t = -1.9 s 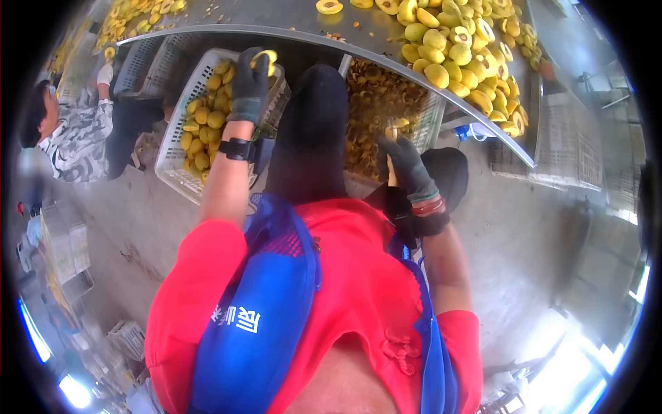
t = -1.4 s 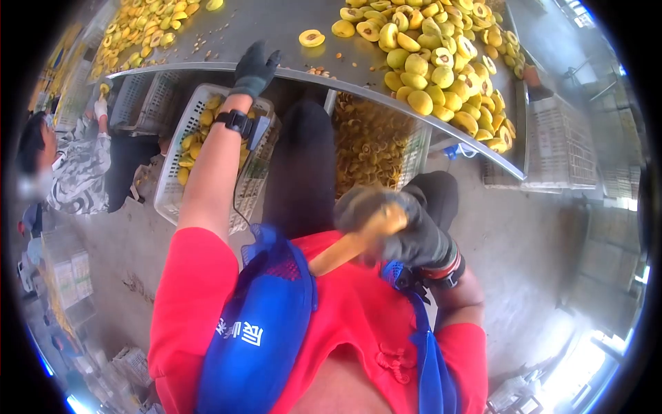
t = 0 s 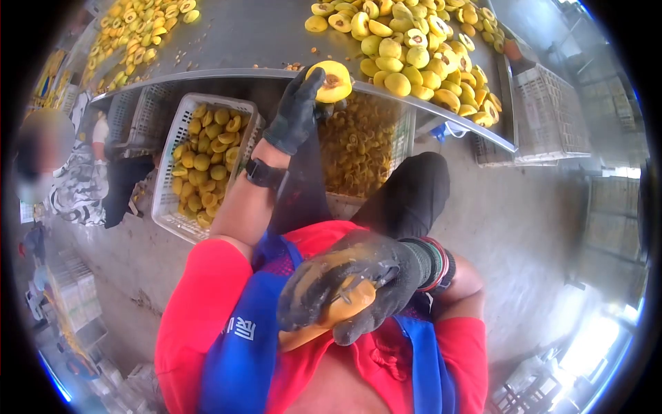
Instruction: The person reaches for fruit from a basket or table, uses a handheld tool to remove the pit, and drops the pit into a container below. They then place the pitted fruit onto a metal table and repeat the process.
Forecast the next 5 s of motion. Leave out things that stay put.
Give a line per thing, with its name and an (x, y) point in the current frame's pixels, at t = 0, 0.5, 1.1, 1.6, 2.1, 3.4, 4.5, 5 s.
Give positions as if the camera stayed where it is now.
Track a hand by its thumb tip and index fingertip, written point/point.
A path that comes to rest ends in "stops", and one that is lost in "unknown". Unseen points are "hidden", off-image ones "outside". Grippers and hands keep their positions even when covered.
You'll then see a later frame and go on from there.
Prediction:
wooden-handled pitting tool: (343, 305) (377, 155) (371, 147) (362, 165) (369, 155) (408, 143) (385, 154) (381, 151)
yellow peach half: (330, 81) (346, 116) (363, 127) (357, 121) hidden hidden hidden hidden
yellow peach half: (397, 84) (397, 84) (397, 84) (397, 84) (397, 84) (385, 132) (372, 126) (370, 122)
left hand: (333, 85)/(334, 70) (344, 109)/(347, 93) (363, 131)/(359, 110) (341, 107)/(353, 103) (315, 79)/(296, 59) (387, 162)/(379, 106) (382, 149)/(369, 113) (381, 156)/(367, 101)
right hand: (346, 346)/(304, 328) (361, 164)/(368, 152) (351, 152)/(364, 151) (354, 171)/(353, 180) (362, 159)/(360, 162) (389, 157)/(390, 140) (368, 158)/(362, 159) (365, 153)/(363, 146)

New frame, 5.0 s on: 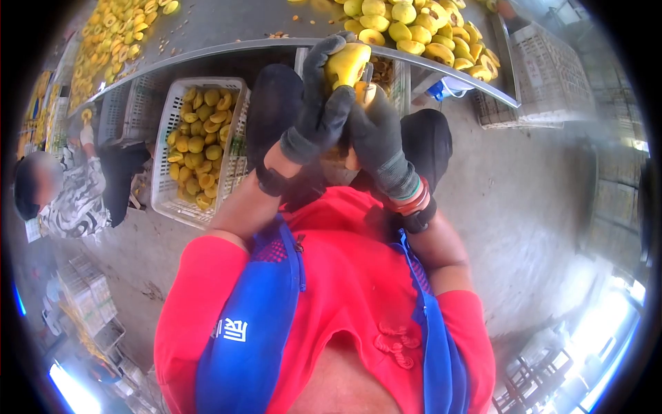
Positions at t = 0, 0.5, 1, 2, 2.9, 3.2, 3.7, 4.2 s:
wooden-handled pitting tool: (364, 95) (365, 97) (357, 105) (347, 117) (340, 119) (339, 122) (337, 138) (356, 96)
yellow peach half: (348, 64) (350, 70) (344, 74) (350, 90) (348, 93) (349, 97) (349, 115) (295, 66)
left hand: (361, 95)/(338, 40) (355, 96)/(342, 49) (348, 84)/(343, 56) (328, 65)/(355, 71) (336, 70)/(354, 74) (340, 76)/(355, 78) (350, 97)/(363, 100) (294, 60)/(294, 41)
right hand: (346, 98)/(345, 92) (350, 103)/(348, 107) (342, 119)/(341, 117) (336, 130)/(336, 132) (329, 123)/(329, 122) (328, 129)/(332, 127) (329, 148)/(325, 145) (340, 105)/(341, 105)

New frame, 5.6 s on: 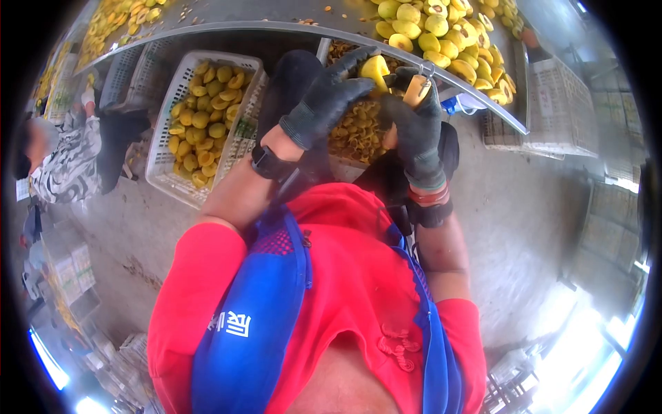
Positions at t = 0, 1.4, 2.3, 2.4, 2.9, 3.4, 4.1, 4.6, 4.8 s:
wooden-handled pitting tool: (416, 92) (385, 97) (404, 108) (402, 101) (403, 86) (394, 77) (384, 94) (381, 106) (368, 112)
yellow peach half: (400, 42) (400, 42) (367, 4) (370, 16) (365, 27) (377, 40) (393, 68) (395, 78) (373, 53)
left hand: (371, 91)/(378, 53) (242, 67)/(235, 57) (365, 8)/outside (368, 20)/(370, 8) (358, 31)/(360, 25) (378, 46)/(377, 21) (389, 57)/(388, 48) (381, 55)/(393, 61) (332, 26)/(360, 39)
right hand: (388, 101)/(393, 80) (372, 98)/(375, 98) (392, 109)/(397, 107) (387, 106)/(392, 103) (387, 95)/(401, 84) (374, 89)/(391, 80) (371, 102)/(372, 108) (374, 117)/(369, 119) (362, 123)/(355, 124)

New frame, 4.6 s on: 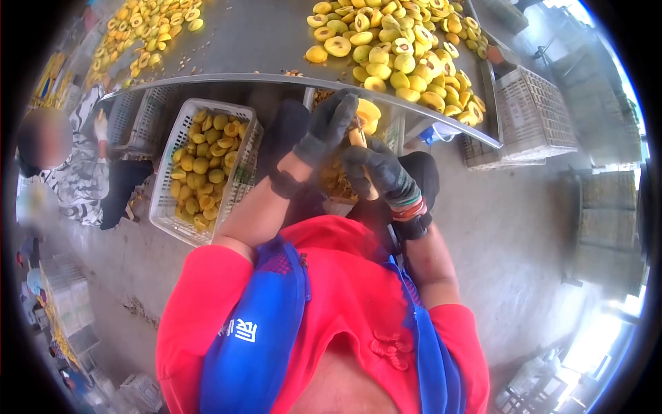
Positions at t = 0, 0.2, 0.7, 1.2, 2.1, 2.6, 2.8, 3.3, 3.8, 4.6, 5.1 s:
wooden-handled pitting tool: (358, 142) (347, 148) (361, 141) (366, 146) (477, 102) (443, 81) (426, 72) hidden hidden (548, 100) (512, 89)
yellow peach half: (364, 116) (344, 98) hidden hidden hidden hidden hidden hidden hidden hidden hidden
left hand: (352, 99)/(364, 103) (313, 79)/(335, 88) (236, 94)/(223, 88) (353, 133)/(350, 120) (449, 90)/(456, 71) (409, 73)/(408, 56) (389, 60)/(389, 42) unknown
right hand: (353, 151)/(349, 153) (343, 157)/(338, 159) (351, 148)/(362, 142) (361, 157)/(364, 148) (473, 103)/(481, 98) (429, 85)/(429, 79) (426, 76)/(429, 74) unknown

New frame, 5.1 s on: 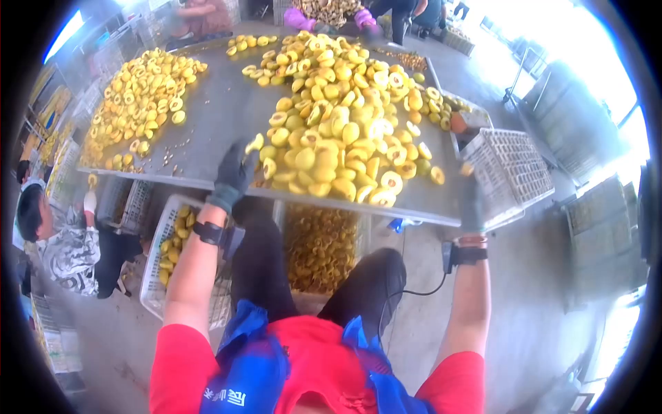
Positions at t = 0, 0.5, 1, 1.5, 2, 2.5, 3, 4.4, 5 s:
wooden-handled pitting tool: (467, 171) (432, 152) (420, 161) (421, 157) (354, 237) (310, 272) (346, 268) (331, 267) (323, 271)
yellow peach half: hidden hidden hidden (409, 156) (332, 229) (298, 255) (289, 242) (314, 257) (316, 252)
left hand: (255, 156)/(249, 139) (255, 161)/(246, 150) (255, 160)/(247, 154) (254, 160)/(247, 157) (281, 201)/(282, 183) (301, 248)/(311, 240) (287, 237)/(291, 225) (313, 262)/(311, 236) (307, 253)/(310, 237)
right hand: (463, 177)/(461, 174) (428, 154)/(434, 146) (410, 162)/(416, 161) (410, 163)/(413, 153) (335, 244)/(337, 222) (299, 274)/(302, 250) (334, 274)/(337, 267) (324, 279)/(325, 266) (314, 279)/(317, 271)

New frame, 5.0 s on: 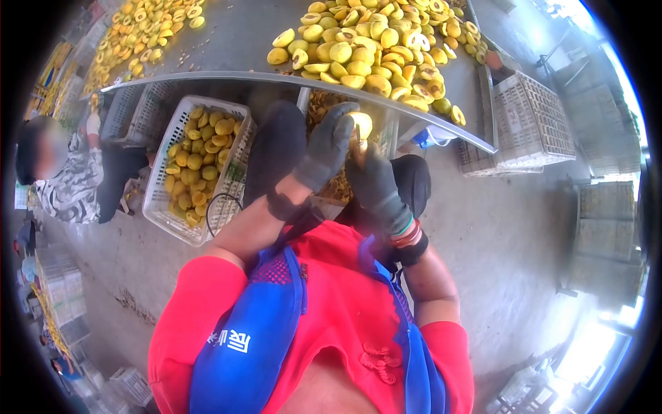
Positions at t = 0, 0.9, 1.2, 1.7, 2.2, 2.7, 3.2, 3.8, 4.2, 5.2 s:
wooden-handled pitting tool: (361, 150) (349, 166) (348, 174) (344, 174) (340, 161) (357, 149) (361, 154) (395, 122) (386, 131) (366, 143)
yellow peach half: (358, 125) (355, 145) (353, 153) (349, 152) (314, 113) hidden hidden hidden hidden hidden
yellow peach half: hidden hidden hidden hidden hidden hidden (344, 50) (361, 80) (359, 118) (352, 116)
left hand: (350, 123)/(352, 110) (345, 131)/(356, 133) (349, 146)/(356, 137) (344, 146)/(352, 139) (299, 97)/(309, 102) (204, 98)/(193, 92) (347, 55)/(334, 45) (349, 92)/(348, 70) (360, 126)/(351, 97) (355, 127)/(346, 99)
right hand: (350, 158)/(355, 150) (337, 181)/(339, 178) (336, 190)/(335, 189) (334, 188)/(331, 181) (328, 172)/(329, 159) (351, 159)/(360, 141) (355, 162)/(364, 141) (385, 127)/(380, 120) (370, 133)/(373, 119) (351, 150)/(355, 141)

